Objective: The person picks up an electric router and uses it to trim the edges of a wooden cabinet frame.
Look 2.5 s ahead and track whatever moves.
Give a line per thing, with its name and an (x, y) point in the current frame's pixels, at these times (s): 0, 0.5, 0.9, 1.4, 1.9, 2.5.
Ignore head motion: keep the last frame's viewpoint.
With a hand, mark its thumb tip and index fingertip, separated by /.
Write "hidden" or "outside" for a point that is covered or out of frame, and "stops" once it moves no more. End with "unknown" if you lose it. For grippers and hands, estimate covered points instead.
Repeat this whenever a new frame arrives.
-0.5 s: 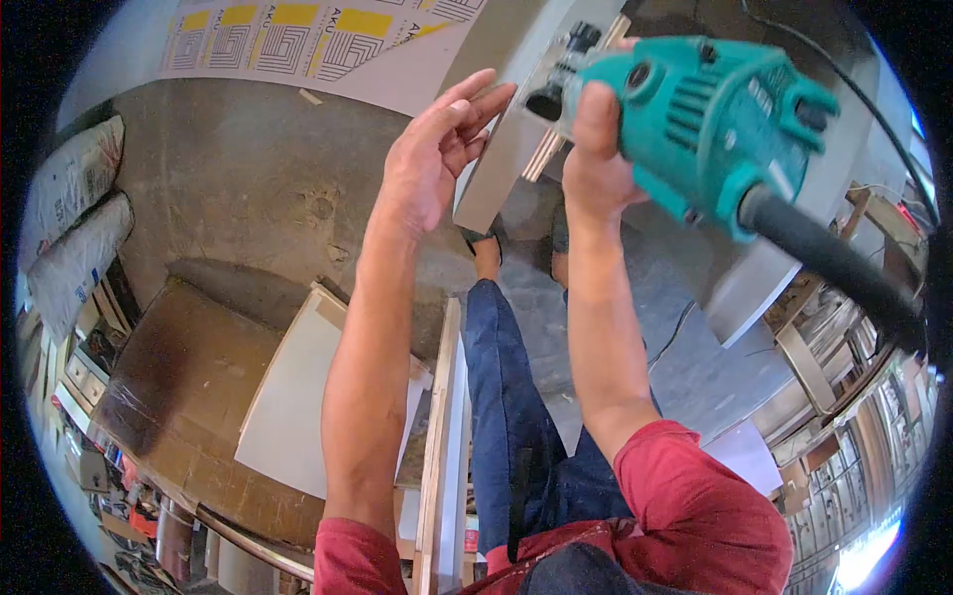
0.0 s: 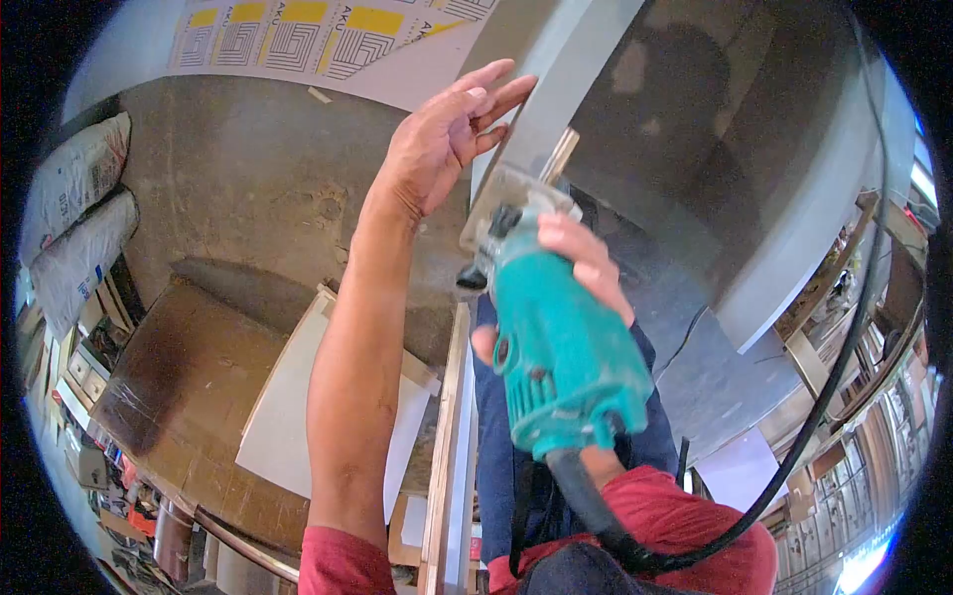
teal electric trim router: (554, 330) (711, 105) hidden hidden hidden hidden
left hand: (483, 90)/(505, 69) (501, 41)/(528, 33) outside outside outside outside
right hand: (474, 341)/(593, 263) (577, 58)/(642, 26) unknown

